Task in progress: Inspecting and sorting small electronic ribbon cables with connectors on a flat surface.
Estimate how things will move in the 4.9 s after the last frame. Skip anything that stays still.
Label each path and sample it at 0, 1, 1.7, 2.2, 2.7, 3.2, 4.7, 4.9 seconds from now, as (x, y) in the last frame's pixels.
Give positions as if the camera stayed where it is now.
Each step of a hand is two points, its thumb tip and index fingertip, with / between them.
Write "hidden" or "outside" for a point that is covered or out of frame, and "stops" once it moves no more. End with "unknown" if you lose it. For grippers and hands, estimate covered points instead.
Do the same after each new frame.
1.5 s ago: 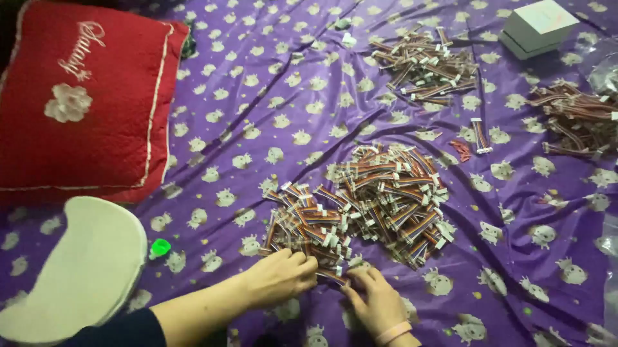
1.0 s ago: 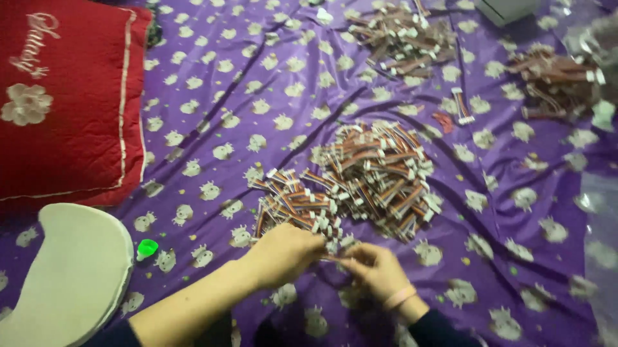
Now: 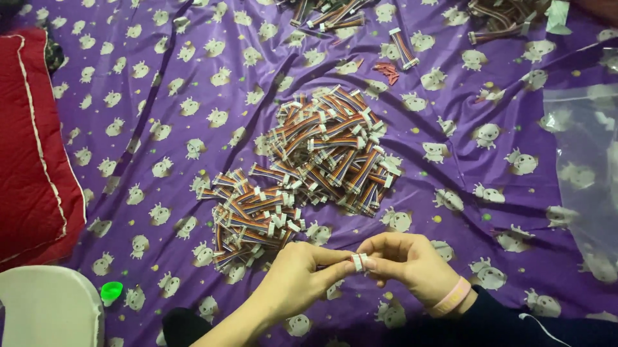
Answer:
rainbow ribbon cable with white connector: (351, 263) (359, 253) (333, 232) (338, 252) (344, 253) (352, 256) (330, 261) (335, 260)
rainbow ribbon cable with white connector: (361, 261) (369, 248) (348, 253) (352, 252) (356, 251) (362, 251) (348, 312) (348, 312)
left hand: (357, 265)/(362, 263) (363, 263)/(367, 245) (341, 242)/(335, 250) (344, 261)/(340, 250) (347, 256)/(354, 253) (359, 260)/(364, 251) (341, 272)/(344, 256) (343, 265)/(349, 249)
right hand: (361, 262)/(357, 258) (364, 257)/(364, 243) (380, 246)/(373, 246) (354, 260)/(354, 255) (357, 251)/(353, 251) (362, 254)/(357, 252) (343, 264)/(345, 279) (345, 261)/(343, 275)

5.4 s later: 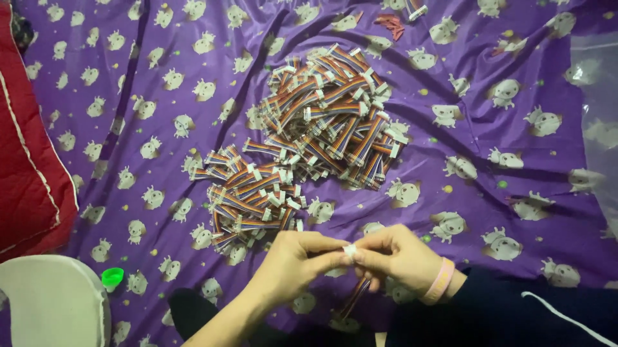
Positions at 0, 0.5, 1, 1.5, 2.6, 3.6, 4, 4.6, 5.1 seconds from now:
rainbow ribbon cable with white connector: (341, 252) (244, 203) (320, 238) (337, 245) (267, 196) (309, 222) (329, 235) (333, 240) (340, 240)
rainbow ribbon cable with white connector: (351, 252) (349, 287) (349, 287) (349, 287) (349, 287) (349, 287) (349, 287) hidden hidden
rainbow ribbon cable with white connector: hidden hidden (341, 233) (350, 244) (341, 282) stops
rainbow ribbon cable with white connector: hidden hidden hidden hidden hidden (293, 217) (337, 224) (352, 232) (351, 236)
left hand: (350, 259)/(354, 249) (250, 209)/(243, 200) (343, 260)/(344, 233) (340, 248)/(354, 239) (281, 224)/(278, 214) (293, 229)/(285, 216) (354, 254)/(333, 209) (344, 245)/(345, 228) (348, 242)/(355, 239)
right hand: (347, 255)/(351, 271) (352, 246)/(366, 261) (344, 238)/(339, 247) (349, 247)/(343, 260) (352, 237)/(345, 237) (349, 232)/(343, 233) (345, 225)/(345, 236) (352, 233)/(357, 247) (349, 239)/(346, 251)

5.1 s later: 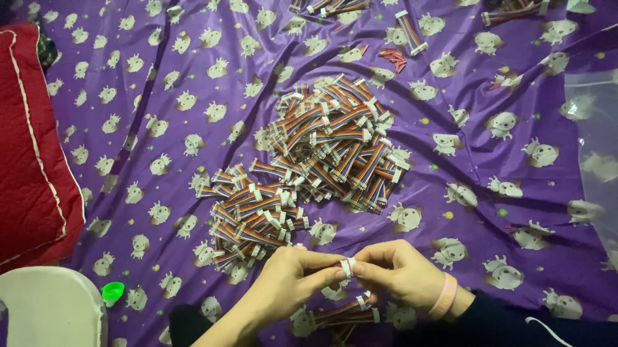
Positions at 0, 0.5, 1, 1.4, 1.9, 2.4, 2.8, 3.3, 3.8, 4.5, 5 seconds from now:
rainbow ribbon cable with white connector: (339, 268) (338, 280) (293, 242) (267, 219) (313, 267) (335, 271) (339, 277) (258, 224) (276, 233) (308, 248) (333, 265)
rainbow ribbon cable with white connector: (350, 265) (347, 279) (339, 309) (342, 308) (342, 308) (342, 308) hidden hidden hidden hidden hidden
rainbow ribbon cable with white connector: hidden hidden hidden hidden (333, 259) (349, 269) (349, 276) (343, 313) (343, 313) (343, 313) hidden
rainbow ribbon cable with white connector: hidden hidden hidden hidden hidden hidden hidden hidden hidden (309, 267) (347, 259)
left hand: (347, 271)/(354, 267) (344, 288)/(347, 284) (264, 239)/(254, 231) (261, 238)/(268, 233) (315, 271)/(328, 262) (341, 274)/(350, 267) (345, 283)/(349, 277) (264, 234)/(258, 228) (263, 243)/(261, 239) (311, 250)/(306, 247) (338, 267)/(349, 260)
right hand: (348, 267)/(345, 279) (343, 281)/(340, 296) (347, 294)/(382, 304) (345, 260)/(348, 275) (341, 266)/(338, 274) (345, 275)/(342, 289) (345, 282)/(356, 303) (352, 271)/(374, 288) (352, 267)/(350, 280) (343, 254)/(337, 273) (346, 261)/(339, 270)

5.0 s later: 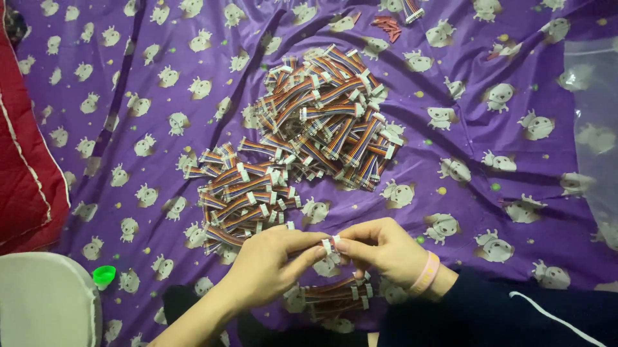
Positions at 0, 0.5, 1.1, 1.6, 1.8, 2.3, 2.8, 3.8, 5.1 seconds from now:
rainbow ribbon cable with white connector: (320, 248) (333, 251) (322, 252) (312, 253) (317, 250) (327, 254) (275, 211) (307, 239) hidden
rainbow ribbon cable with white connector: (333, 242) (341, 250) (327, 293) (327, 293) (327, 293) (327, 293) hidden hidden hidden
rainbow ribbon cable with white connector: hidden hidden hidden (332, 249) (334, 240) (340, 250) (329, 276) hidden hidden
rainbow ribbon cable with white connector: hidden hidden hidden hidden hidden hidden hidden (328, 240) (328, 269)
left hand: (324, 250)/(335, 243) (337, 256)/(341, 257) (240, 227)/(249, 213) (331, 270)/(334, 245) (335, 272)/(339, 229) (336, 260)/(347, 244) (296, 227)/(294, 221) (309, 250)/(320, 238) (254, 188)/(247, 188)
right hand: (332, 243)/(326, 253) (339, 256)/(332, 263) (342, 252)/(338, 249) (335, 252)/(331, 263) (341, 238)/(338, 255) (340, 251)/(342, 265) (342, 259)/(360, 281) (343, 245)/(341, 250) (346, 255)/(347, 253)

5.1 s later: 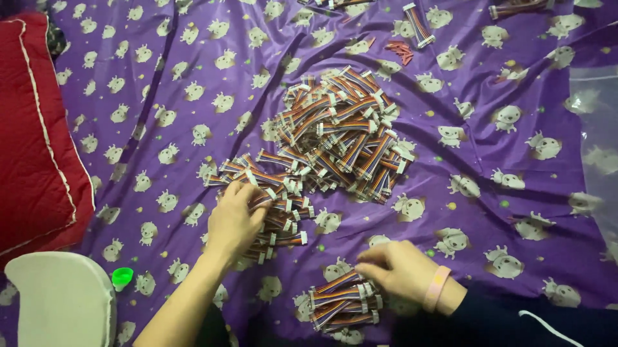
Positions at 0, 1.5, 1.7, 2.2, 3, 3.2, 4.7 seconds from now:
rainbow ribbon cable with white connector: hidden (241, 177) (238, 177) (330, 244) (331, 258) (259, 195) (346, 235)
rainbow ribbon cable with white connector: hidden hidden hidden (350, 240) (338, 276) (336, 277) (342, 270)
left hand: (269, 201)/(261, 200) (250, 187)/(255, 182) (236, 184)/(243, 172) (333, 255)/(347, 239) (337, 263)/(338, 257) (266, 202)/(268, 196) (355, 239)/(362, 232)
right hand: (355, 269)/(356, 268) (355, 277)/(365, 294) (358, 255)/(356, 251) (356, 244)/(346, 245) (351, 277)/(364, 289) (355, 283)/(389, 291) (360, 237)/(356, 231)

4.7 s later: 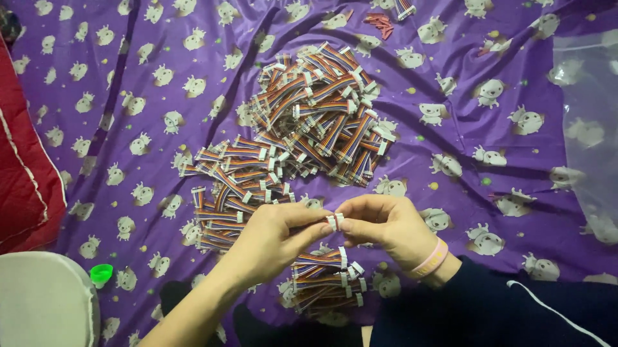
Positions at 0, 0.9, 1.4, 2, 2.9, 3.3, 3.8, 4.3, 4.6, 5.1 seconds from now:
rainbow ribbon cable with white connector: (323, 224) (234, 184) (308, 211) (331, 230) (212, 175) (269, 180) (325, 221) (334, 231) (331, 243) hidden
rainbow ribbon cable with white connector: (338, 222) (319, 255) (319, 255) hidden hidden hidden hidden hidden hidden hidden
rainbow ribbon cable with white connector: hidden hidden (324, 222) (341, 229) (304, 236) (304, 236) hidden hidden hidden hidden
rainbow ribbon cable with white connector: hidden hidden hidden hidden (246, 200) (284, 175) (339, 221) (343, 231) (340, 244) (322, 254)
left hand: (332, 228)/(340, 220) (230, 192)/(239, 179) (311, 222)/(319, 213) (339, 235)/(343, 223) (228, 185)/(227, 173) (262, 190)/(281, 170) (331, 220)/(343, 215) (339, 233)/(345, 225) (334, 246)/(340, 242) (287, 192)/(288, 179)
right hand: (339, 225)/(335, 218) (345, 238)/(337, 221) (337, 225)/(331, 224) (341, 234)/(330, 229) (338, 228)/(336, 226) (335, 208)/(326, 201) (339, 220)/(335, 240) (340, 232)/(339, 249) (343, 244)/(343, 257) (355, 210)/(346, 198)

